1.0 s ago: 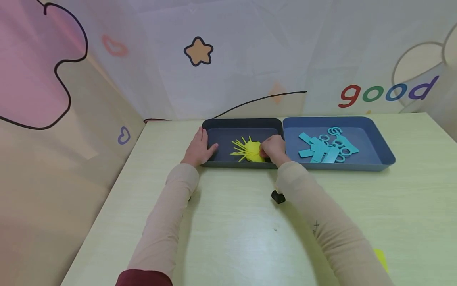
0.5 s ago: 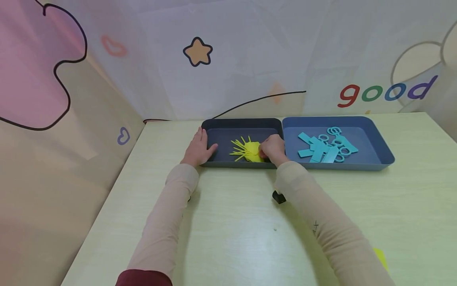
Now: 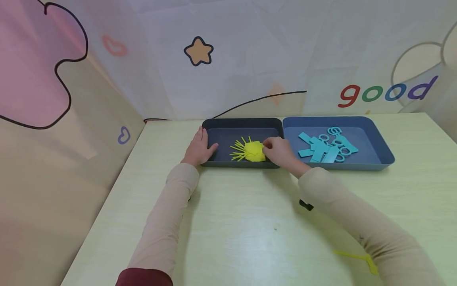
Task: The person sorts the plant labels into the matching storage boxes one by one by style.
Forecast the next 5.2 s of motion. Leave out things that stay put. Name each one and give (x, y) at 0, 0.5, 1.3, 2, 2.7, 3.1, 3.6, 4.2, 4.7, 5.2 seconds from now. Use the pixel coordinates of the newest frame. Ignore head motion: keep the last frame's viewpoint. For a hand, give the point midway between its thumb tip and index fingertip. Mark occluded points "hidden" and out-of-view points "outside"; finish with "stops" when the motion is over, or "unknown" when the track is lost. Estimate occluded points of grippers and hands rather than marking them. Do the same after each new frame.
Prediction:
yellow T-shaped plant label: (371, 261) (371, 261) (371, 261) (371, 261) (374, 258) (374, 260) (336, 210) (272, 147) (257, 148) (255, 149)
right hand: (263, 146) (286, 178) (337, 226) (360, 244) (362, 251) (363, 241) (329, 197) (277, 142) (262, 144) (261, 148)

